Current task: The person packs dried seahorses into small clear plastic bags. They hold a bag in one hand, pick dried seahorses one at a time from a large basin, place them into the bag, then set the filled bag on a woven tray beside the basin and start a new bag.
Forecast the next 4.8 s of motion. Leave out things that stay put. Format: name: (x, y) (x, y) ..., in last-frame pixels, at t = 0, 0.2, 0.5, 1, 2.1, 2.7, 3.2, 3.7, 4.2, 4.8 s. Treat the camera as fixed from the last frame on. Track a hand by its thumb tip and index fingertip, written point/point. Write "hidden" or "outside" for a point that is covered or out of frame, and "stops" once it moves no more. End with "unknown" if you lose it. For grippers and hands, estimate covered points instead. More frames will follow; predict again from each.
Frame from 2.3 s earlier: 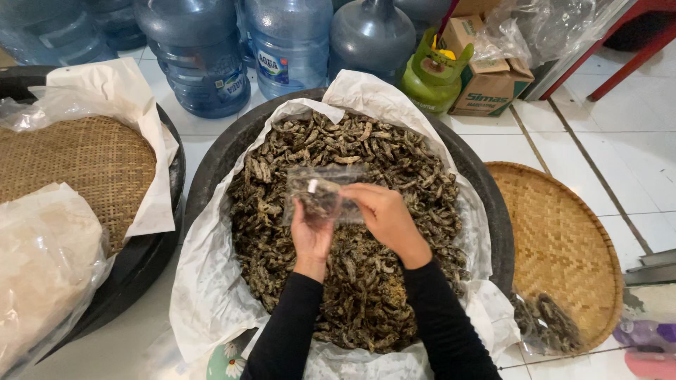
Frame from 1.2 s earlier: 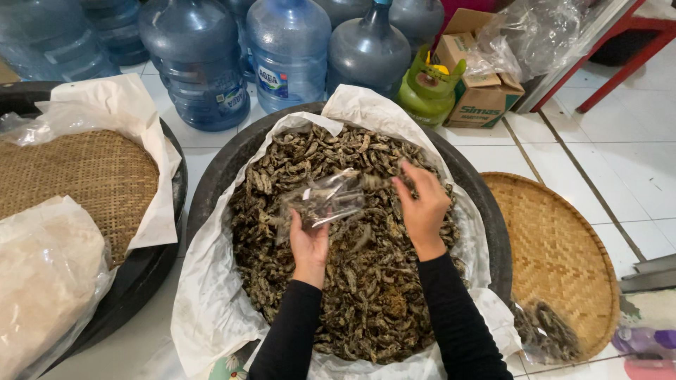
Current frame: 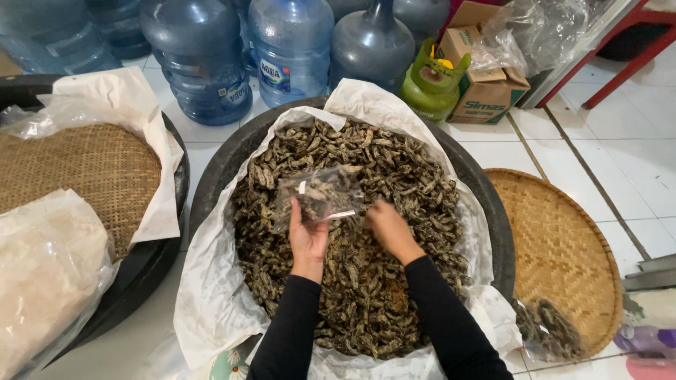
small clear plastic bag: (318, 198) (324, 198) (339, 207) (320, 190) (318, 197) (328, 204) (383, 230) (572, 273) (547, 324) (543, 324)
pinch of dried seahorses: hidden (400, 196) (360, 206) hidden hidden hidden hidden hidden hidden hidden
thin dried seahorse: hidden hidden hidden hidden (367, 205) (378, 216) hidden hidden hidden hidden
left hand: (292, 201)/(302, 194) (301, 199)/(308, 196) (324, 203)/(333, 201) (285, 202)/(298, 193) (294, 203)/(305, 195) (301, 203)/(317, 199) (359, 224)/(379, 225) (326, 265)/(324, 232) (194, 343)/(162, 326) (184, 356)/(150, 333)
right hand: (368, 223)/(369, 219) (400, 198)/(404, 193) (379, 209)/(371, 195) (348, 235)/(356, 207) (374, 208)/(377, 200) (403, 225)/(400, 219) (390, 272)/(395, 243) (547, 291)/(582, 284) (548, 329)/(578, 332) (581, 332)/(601, 327)

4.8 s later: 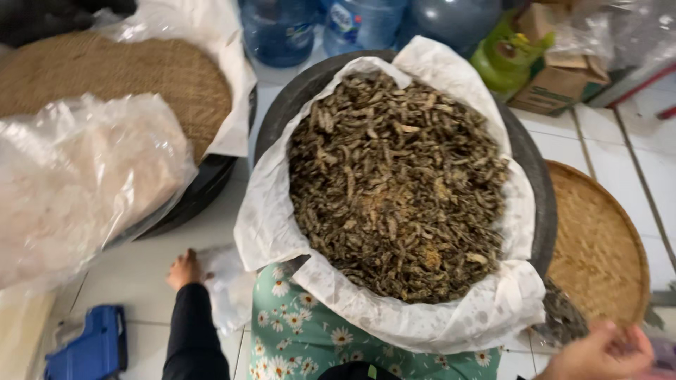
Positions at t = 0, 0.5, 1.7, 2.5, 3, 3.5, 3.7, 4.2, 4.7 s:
small clear plastic bag: hidden hidden (400, 166) (377, 176) (371, 166) (376, 169) stops
handful of dried seahorses: hidden hidden hidden hidden hidden hidden hidden (433, 156) (466, 138)
left hand: (219, 274)/(193, 247) (184, 268)/(182, 268) (405, 173)/(408, 160) (376, 155)/(356, 133) (332, 152)/(349, 153) (334, 156)/(355, 157) (340, 157)/(357, 158) (336, 157)/(349, 167) (335, 164)/(362, 168)
right hand: (599, 330)/(622, 329) (573, 299)/(588, 298) (410, 189)/(419, 158) (370, 209)/(371, 180) (405, 181)/(435, 139) (430, 178)/(436, 151) (409, 179)/(431, 147) (411, 171)/(421, 147) (456, 150)/(468, 126)

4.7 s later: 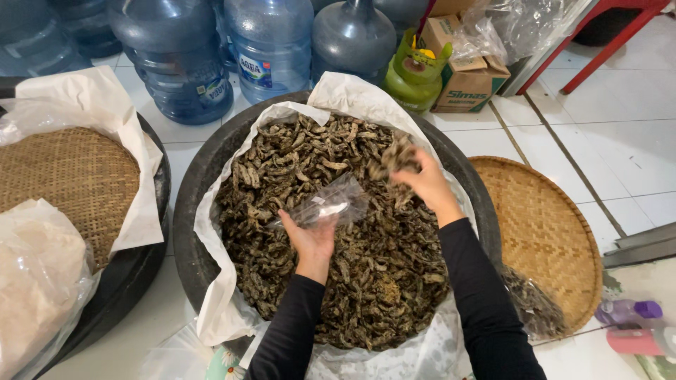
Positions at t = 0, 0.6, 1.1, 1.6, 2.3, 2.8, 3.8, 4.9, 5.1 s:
small clear plastic bag: (325, 205) (331, 204) (326, 202) (320, 208) (323, 204) (321, 200) (300, 198) (313, 199) (326, 203)
handful of dried seahorses: (397, 158) (377, 136) (372, 150) (361, 182) (336, 194) (318, 201) (300, 202) (302, 210) (310, 213)
handful of dried seahorses: hidden hidden hidden hidden hidden hidden hidden (373, 181) (363, 196)
left hand: (277, 212)/(308, 206) (285, 214)/(316, 201) (280, 219)/(313, 221) (281, 223)/(306, 208) (281, 226)/(309, 203) (272, 199)/(295, 185) (267, 210)/(281, 190) (270, 215)/(285, 195) (283, 215)/(298, 197)
right hand: (391, 172)/(396, 146) (365, 154)/(375, 129) (361, 170)/(377, 136) (371, 172)/(382, 159) (344, 184)/(351, 182) (362, 212)/(354, 198) (336, 217)/(336, 182) (362, 196)/(369, 176) (354, 212)/(356, 184)

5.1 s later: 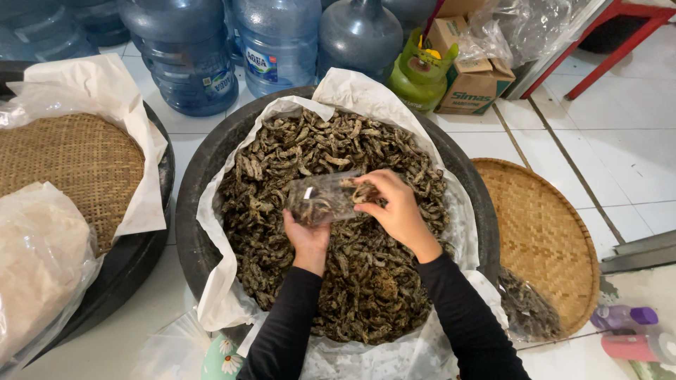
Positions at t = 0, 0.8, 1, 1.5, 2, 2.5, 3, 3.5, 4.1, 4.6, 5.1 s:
small clear plastic bag: (327, 198) (339, 200) (340, 200) (412, 220) (521, 273) (528, 307) stops
small clear plastic bag: hidden hidden hidden hidden hidden hidden hidden hidden (159, 365) (329, 231) (393, 269)
handful of dried seahorses: (364, 192) (349, 203) (348, 203) hidden hidden hidden hidden hidden hidden hidden hidden
left hand: (284, 209)/(300, 192) (304, 208)/(320, 197) (305, 206)/(323, 194) (384, 222)/(404, 221) (197, 292)/(192, 281) (138, 319)/(117, 324) (202, 345)/(175, 295) (163, 346)/(124, 338) (142, 354)/(133, 355) (346, 281)/(325, 291) (383, 300)/(376, 262)
right hand: (355, 207)/(358, 180) (356, 194)/(371, 176) (367, 190)/(369, 180) (416, 264)/(431, 222) (506, 264)/(527, 250) (468, 272)/(495, 266) (498, 314)/(511, 313) (536, 308)/(546, 306) (544, 301)/(550, 298) (374, 336)/(367, 310) (400, 317)/(402, 283)

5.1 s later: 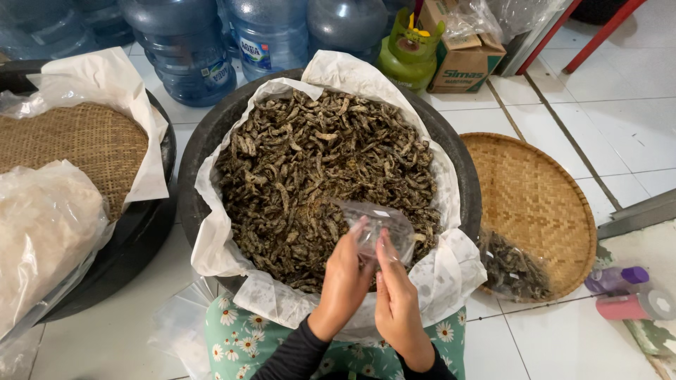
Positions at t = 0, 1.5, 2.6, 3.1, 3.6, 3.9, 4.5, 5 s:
small clear plastic bag: (376, 229) (320, 176) (318, 177) (323, 175) (334, 179) (328, 178) (333, 187) (330, 177)
handful of dried seahorses: hidden (373, 185) (398, 176) (397, 171) (381, 176) (380, 174) (375, 182) (362, 159)
left hand: (368, 258)/(359, 222) (269, 183)/(290, 180) (271, 178)/(271, 190) (270, 179)/(272, 184) (298, 173)/(276, 191) (276, 182)/(301, 175) (294, 176)/(296, 181) (279, 196)/(311, 185)
right hand: (384, 272)/(384, 240) (358, 218)/(363, 182) (386, 195)/(385, 167) (383, 188)/(386, 163) (374, 200)/(372, 155) (379, 197)/(373, 159) (388, 185)/(378, 176) (371, 164)/(375, 154)

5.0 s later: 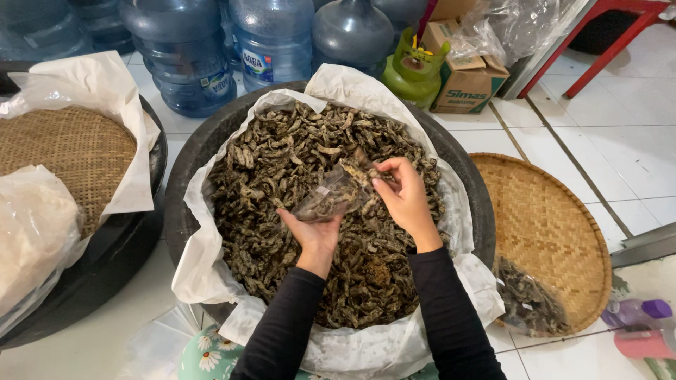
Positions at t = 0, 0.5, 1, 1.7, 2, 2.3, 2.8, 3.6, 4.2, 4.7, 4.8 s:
small clear plastic bag: (331, 194) (324, 192) (326, 198) (330, 194) (324, 191) (332, 191) (292, 187) (296, 188) (315, 193) (311, 193) (309, 194)
handful of dried seahorses: (367, 175) (384, 182) (371, 199) (346, 191) (328, 193) (332, 192) (288, 190) (292, 194) (305, 201) hidden hidden
handful of dried seahorses: hidden hidden hidden hidden hidden hidden hidden hidden (353, 180) (332, 199) (325, 203)
left hand: (276, 213)/(310, 202) (270, 211)/(305, 188) (277, 196)/(303, 182) (282, 200)/(296, 185) (272, 205)/(287, 185) (286, 193)/(301, 181) (257, 192)/(267, 177) (259, 191)/(272, 179) (287, 196)/(298, 187) (302, 188)/(314, 189) (306, 184)/(313, 183)
right hand: (376, 181)/(381, 170) (393, 176)/(398, 168) (370, 191)/(373, 179) (364, 195)/(367, 199) (358, 200)/(362, 196) (360, 196)/(360, 190) (346, 204)/(354, 180) (318, 282)/(313, 274) (349, 189)/(362, 177) (337, 203)/(331, 193) (341, 220)/(325, 193)

